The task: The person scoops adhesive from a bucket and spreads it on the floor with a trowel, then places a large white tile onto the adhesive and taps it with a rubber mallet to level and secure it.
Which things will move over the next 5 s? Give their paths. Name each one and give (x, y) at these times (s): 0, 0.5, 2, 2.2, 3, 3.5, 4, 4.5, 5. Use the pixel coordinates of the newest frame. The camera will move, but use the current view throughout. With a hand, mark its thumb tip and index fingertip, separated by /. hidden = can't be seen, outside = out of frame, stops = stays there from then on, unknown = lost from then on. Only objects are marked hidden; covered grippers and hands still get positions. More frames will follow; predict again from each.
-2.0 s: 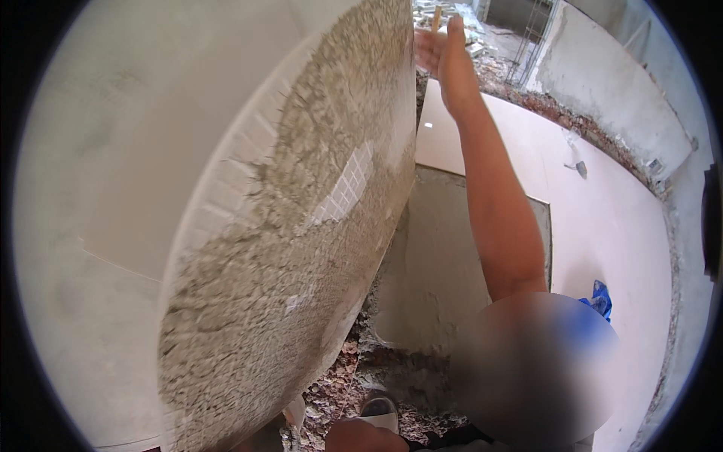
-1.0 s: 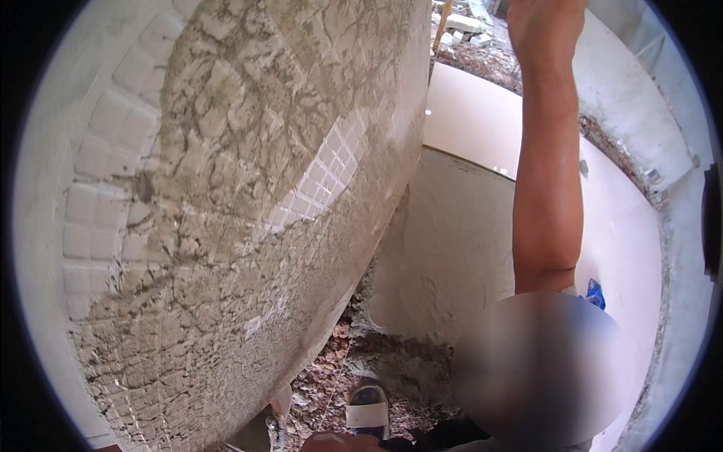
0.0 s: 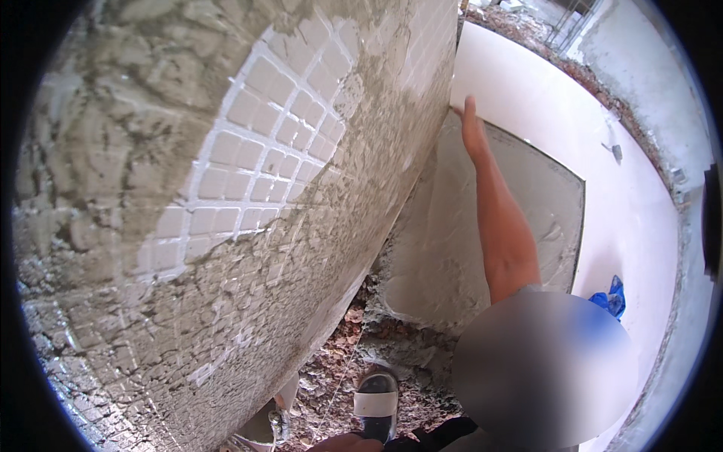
large white floor tile: (265, 203) (266, 206) hidden outside (506, 308) (564, 228) (558, 287) (572, 291) (569, 264)
left hand: outside/(136, 438) outside/(137, 433) outside/(206, 442) outside/(224, 450) unknown
right hand: (472, 98)/(460, 108) (470, 115)/(479, 139) unknown

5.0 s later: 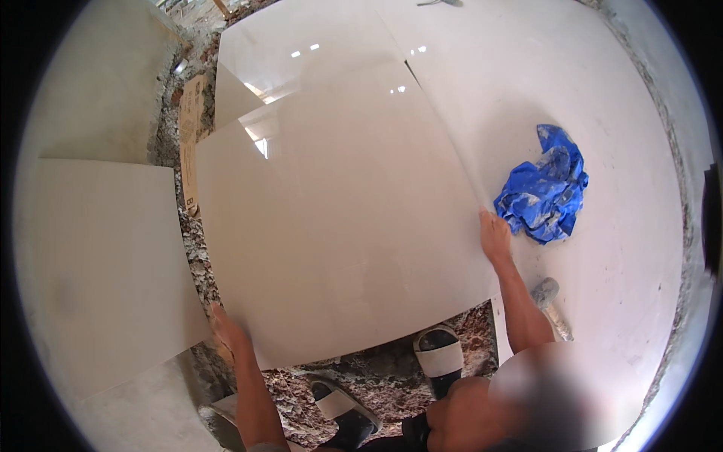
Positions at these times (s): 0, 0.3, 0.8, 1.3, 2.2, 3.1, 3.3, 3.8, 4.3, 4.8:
large white floor tile: (339, 215) (340, 209) (350, 207) (350, 205) (349, 198) (331, 187) (341, 187) stops
rubber mallet with wooden handle: (549, 301) (549, 301) (549, 301) (549, 301) (549, 301) (549, 301) (549, 301) (541, 301) (508, 180) (429, 178)
left hand: (212, 303)/(224, 308) (214, 292)/(230, 300) (218, 291)/(234, 300) (225, 286)/(243, 295) (238, 277)/(242, 291) (335, 255)/(299, 230) (332, 238)/(299, 216) (339, 249)/(318, 235) (381, 239)/(340, 209) (376, 224)/(336, 191)
right hand: (482, 210)/(483, 226) (483, 200)/(484, 215) (487, 203)/(487, 216) (490, 203)/(492, 216) (483, 212)/(488, 218) (397, 221)/(410, 189) (403, 220)/(412, 202) (547, 330)/(556, 316) (506, 257)/(515, 242) (446, 235)/(457, 227)

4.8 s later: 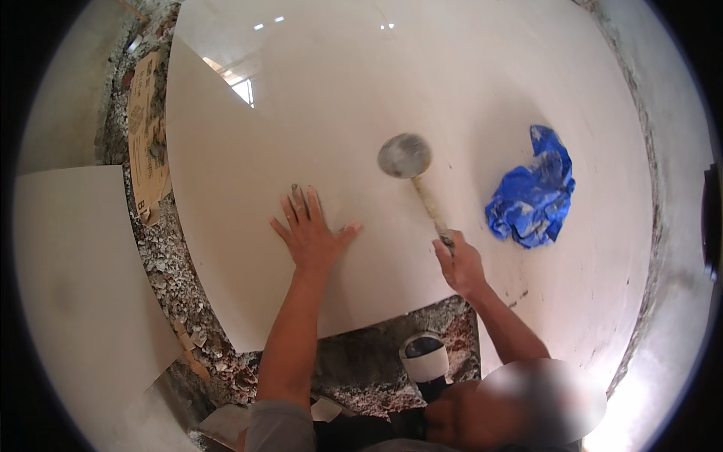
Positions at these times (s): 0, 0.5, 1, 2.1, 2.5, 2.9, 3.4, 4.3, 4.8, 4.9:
rubber mallet with wooden handle: (416, 177) (394, 157) (375, 142) (291, 121) (251, 99) (230, 122) (242, 123) (378, 146) (453, 224) (466, 249)
left hand: (353, 227)/(308, 190) (332, 184)/(287, 155) (335, 188)/(289, 157) unknown
right hand: (436, 245)/(446, 234) (415, 213)/(427, 209) (395, 200)/(408, 200) (322, 163)/(332, 156) (284, 148)/(300, 143) (269, 149)/(290, 146) (286, 151)/(303, 147) (395, 209)/(408, 210) (447, 268)/(455, 266) (448, 270)/(455, 267)

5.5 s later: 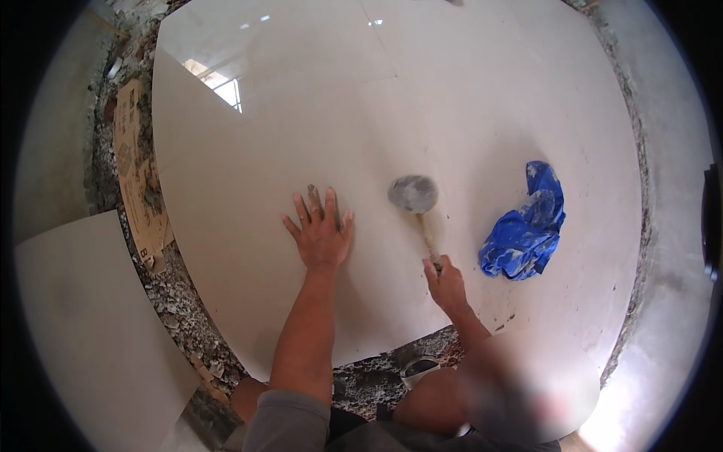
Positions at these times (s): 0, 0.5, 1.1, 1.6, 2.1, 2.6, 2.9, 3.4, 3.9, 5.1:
rubber mallet with wooden handle: (420, 214) (421, 251) (405, 283) (408, 304) (416, 305) (423, 288) (417, 273) (416, 257) (417, 272) (433, 271)
left hand: (347, 215)/(327, 190) (344, 212)/(324, 187) (356, 265)/(344, 238) (357, 261)/(346, 233) (357, 260)/(346, 232) unknown
right hand: (426, 266)/(437, 265) (427, 300)/(437, 299) (403, 336)/(410, 342) (393, 353)/(404, 351) (398, 349)/(408, 352) (403, 336)/(410, 340) (401, 332)/(407, 333) (411, 309)/(418, 310) (406, 320)/(416, 323) (424, 330)/(430, 333)

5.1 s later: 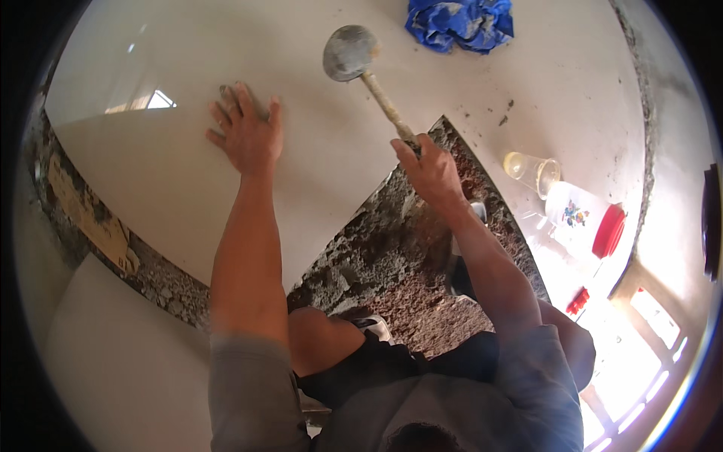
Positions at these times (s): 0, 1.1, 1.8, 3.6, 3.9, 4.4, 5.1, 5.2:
rubber mallet with wooden handle: (366, 77) (372, 87) (321, 104) (305, 52) (304, 83) (316, 83) (302, 95) (300, 97)
right hand: (396, 150)/(412, 156) (418, 164)/(404, 140) (364, 160)/(384, 149) (372, 60)/(385, 61) (367, 97)/(387, 90) (372, 105)/(395, 103) (366, 117)/(406, 110) (367, 120)/(409, 113)

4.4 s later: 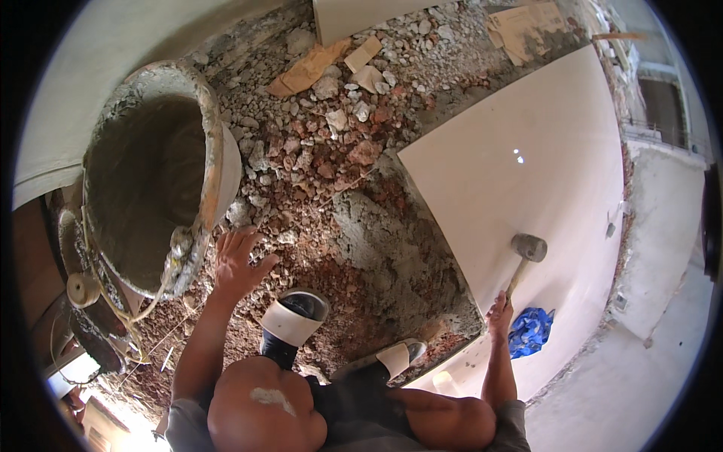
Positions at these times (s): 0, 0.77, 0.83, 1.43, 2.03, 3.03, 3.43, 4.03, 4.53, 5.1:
rubber mallet with wooden handle: (523, 262) (537, 264) (537, 264) (532, 261) (507, 253) (507, 309) (483, 287) (507, 282) (496, 258) (542, 216)
left hand: (273, 257)/(258, 239) (269, 267)/(263, 261) (269, 268)/(263, 261) (279, 254)/(271, 257) (456, 232)/(485, 199) (454, 251)/(483, 207) (457, 257)/(492, 211) (472, 195)/(473, 158) (475, 202)/(476, 166) (482, 195)/(475, 160)
right hand: (504, 291)/(497, 302) (525, 298)/(519, 316) (525, 299)/(518, 318) (519, 297)/(512, 313) (486, 289)/(477, 293) (496, 339)/(485, 337) (458, 311)/(447, 317) (481, 300)/(477, 300) (478, 283)/(474, 287) (516, 246)/(511, 247)

